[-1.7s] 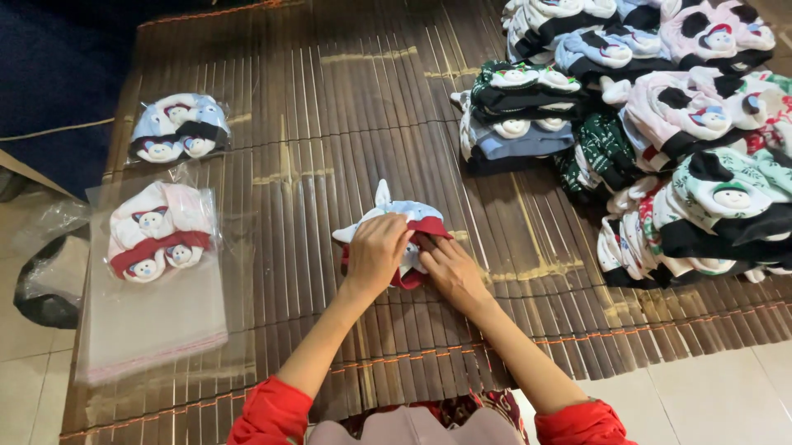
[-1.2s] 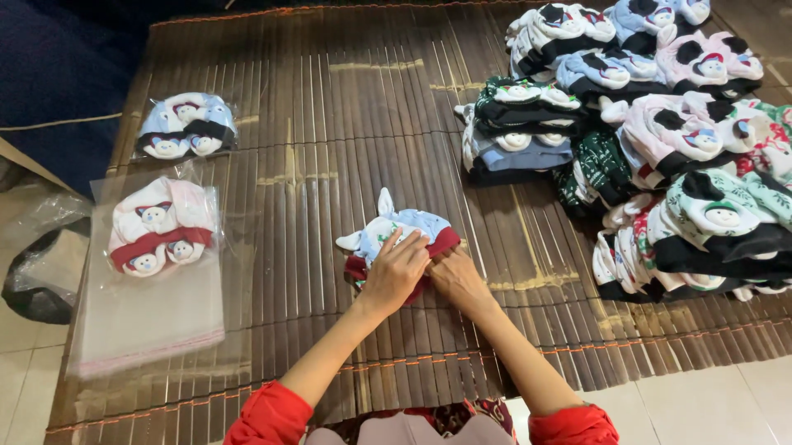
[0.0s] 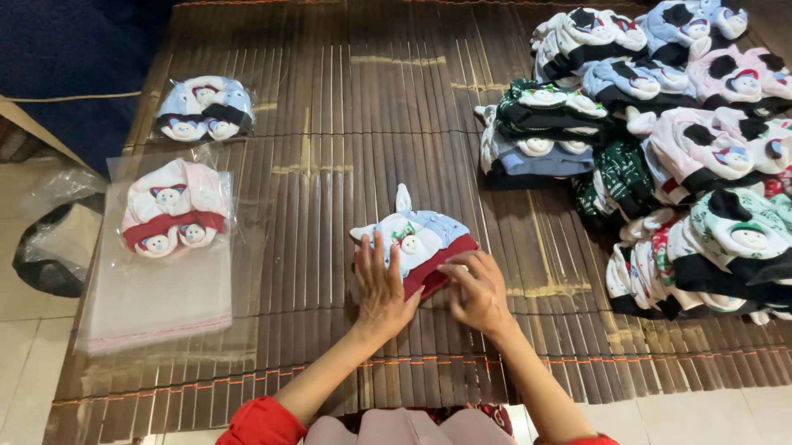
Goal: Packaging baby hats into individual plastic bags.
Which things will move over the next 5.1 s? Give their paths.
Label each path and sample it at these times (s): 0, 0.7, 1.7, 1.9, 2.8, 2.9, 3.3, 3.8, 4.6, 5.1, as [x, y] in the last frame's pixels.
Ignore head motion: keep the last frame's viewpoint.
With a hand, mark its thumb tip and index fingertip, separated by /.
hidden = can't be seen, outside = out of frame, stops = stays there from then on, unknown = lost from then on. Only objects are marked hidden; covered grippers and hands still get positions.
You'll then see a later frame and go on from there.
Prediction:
left hand: [421, 285]/[396, 242] [418, 284]/[416, 274] [398, 280]/[416, 258] [409, 287]/[427, 266] [400, 282]/[397, 283] [402, 282]/[399, 283] [392, 277]/[391, 276] [403, 282]/[400, 285] [404, 277]/[410, 265] [423, 258]/[433, 255]
right hand: [456, 280]/[440, 271] [447, 254]/[457, 242] [415, 293]/[401, 284] [406, 290]/[402, 284] [419, 276]/[419, 276] [412, 272]/[411, 276] [411, 278]/[411, 274] [406, 278]/[410, 279] [440, 254]/[440, 254] [456, 251]/[455, 252]

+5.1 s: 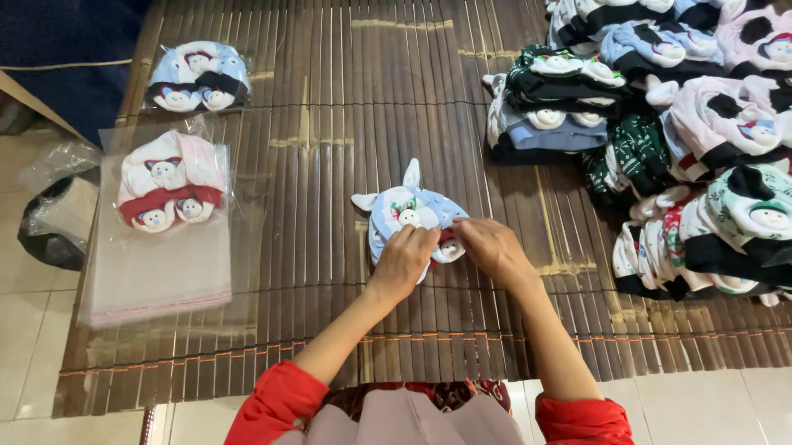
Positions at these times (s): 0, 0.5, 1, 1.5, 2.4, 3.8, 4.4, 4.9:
light blue baby hat set with red brim and white ears: [413, 222] [409, 221] [410, 223] [409, 224] [420, 223] [420, 223] [412, 229] [473, 231]
clear plastic bag: hidden hidden hidden hidden hidden [291, 239] [290, 228] [323, 216]
left hand: [426, 238]/[436, 235] [440, 246]/[432, 240] [443, 252]/[439, 251] [434, 244]/[434, 220] [161, 277]/[161, 262] [226, 223]/[175, 197] [335, 274]/[317, 232] [370, 253]/[350, 215]
right hand: [460, 231]/[459, 232] [448, 236]/[449, 235] [459, 246]/[454, 248] [449, 240]/[452, 236] [218, 287]/[208, 272] [340, 280]/[324, 266] [430, 217]/[444, 197] [490, 221]/[507, 190]

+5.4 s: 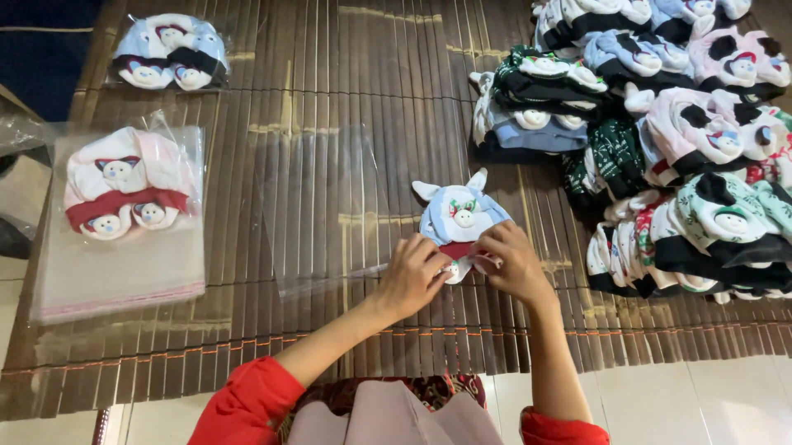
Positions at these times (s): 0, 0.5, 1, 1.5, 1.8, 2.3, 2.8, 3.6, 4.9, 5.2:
clear plastic bag: [324, 210] [324, 210] [324, 210] [324, 210] [324, 210] [324, 210] [326, 204] [329, 205] [346, 187] [327, 194]
left hand: [453, 273]/[448, 263] [456, 271]/[453, 271] [452, 270]/[449, 267] [437, 256]/[434, 231] [468, 262]/[472, 254] [485, 251]/[480, 245] [346, 259]/[345, 246] [336, 270]/[328, 250] [342, 253]/[359, 227] [348, 248]/[358, 223]
right hand: [475, 257]/[473, 254] [465, 257]/[466, 251] [467, 267]/[469, 271] [486, 237]/[491, 236] [506, 249]/[509, 242] [493, 247]/[502, 246] [382, 259]/[380, 257] [360, 244]/[365, 241] [462, 243]/[482, 238] [472, 242]/[485, 241]

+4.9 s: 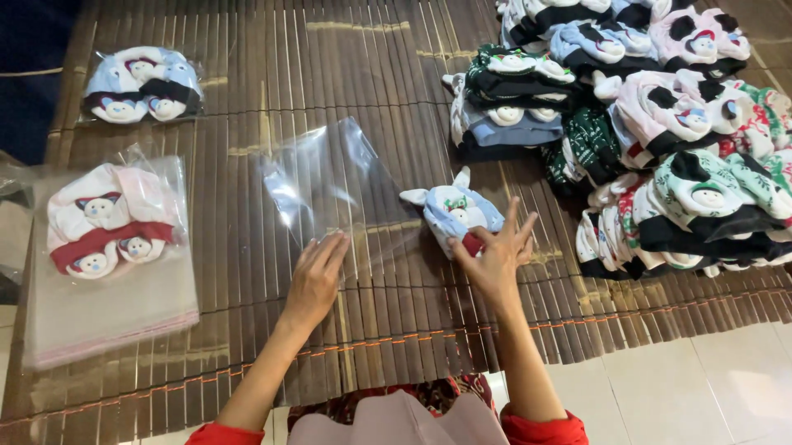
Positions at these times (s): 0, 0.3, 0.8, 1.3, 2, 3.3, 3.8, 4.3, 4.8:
light blue baby hat set with red brim and white ears: [463, 219] [463, 223] [473, 225] [408, 287] [408, 298] [412, 262] [391, 238] [398, 238] [378, 225]
clear plastic bag: [332, 198] [314, 207] [320, 202] [338, 196] [350, 203] [350, 212] [383, 218] [387, 218] [380, 222]
left hand: [334, 263]/[348, 236] [340, 258]/[348, 232] [355, 253]/[363, 233] [360, 260]/[364, 244] [388, 264]/[399, 240] [388, 272]/[422, 231] [390, 287]/[429, 238] [399, 303]/[425, 266] [385, 308]/[429, 262]
right hand: [452, 243]/[470, 236] [462, 241]/[474, 239] [484, 251]/[497, 254] [440, 311]/[442, 295] [438, 314]/[442, 300] [424, 278]/[430, 270] [405, 276]/[411, 252] [400, 303]/[399, 274] [386, 271]/[371, 245]

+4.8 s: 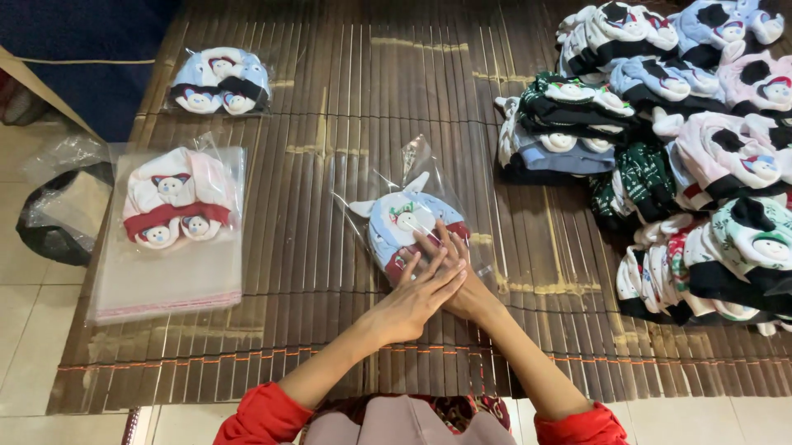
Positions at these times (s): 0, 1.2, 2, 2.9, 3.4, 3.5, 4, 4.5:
light blue baby hat set with red brim and white ears: [415, 231] [407, 211] [408, 219] stops
left hand: [410, 314]/[460, 274] [388, 272]/[351, 241] [426, 322]/[420, 319] [454, 345]/[444, 315] [453, 303]/[427, 241] [452, 306]/[427, 243] [408, 356]/[401, 325] [375, 270]/[354, 245]
right hand: [417, 277]/[405, 250] [485, 250]/[488, 242] [443, 315]/[445, 272] [448, 290]/[442, 267] [454, 276]/[449, 279] [453, 275]/[450, 280] [453, 294]/[451, 290] [460, 255]/[470, 238]

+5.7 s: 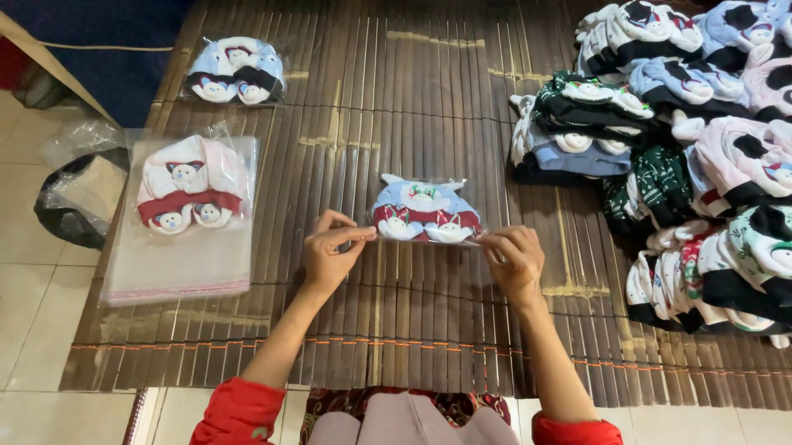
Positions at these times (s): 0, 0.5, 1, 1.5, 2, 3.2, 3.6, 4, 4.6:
light blue baby hat set with red brim and white ears: [426, 211] [421, 223] [421, 220] [314, 115] [240, 69] [233, 50] stops
clear plastic bag: [426, 214] [422, 223] [423, 219] [317, 114] [243, 68] [234, 50] stops
dark green patterned baby hat set: [594, 96] [594, 96] [594, 96] [594, 96] [594, 96] [594, 96] [594, 96] [567, 84] [461, 205]
left hand: [365, 239]/[373, 230] [348, 259]/[355, 253] [391, 248]/[375, 243] [286, 153]/[265, 139] [215, 94]/[203, 85] [356, 285]/[357, 269] [396, 296]/[398, 281] [409, 295]/[411, 281] [412, 179]/[473, 190]
right hand: [485, 236]/[481, 242] [492, 274]/[481, 265] [449, 247]/[469, 241] [346, 146]/[380, 118] [262, 90]/[285, 72] [456, 197]/[445, 186] [533, 122]/[566, 61] [583, 89]/[583, 77] [478, 220]/[470, 203]

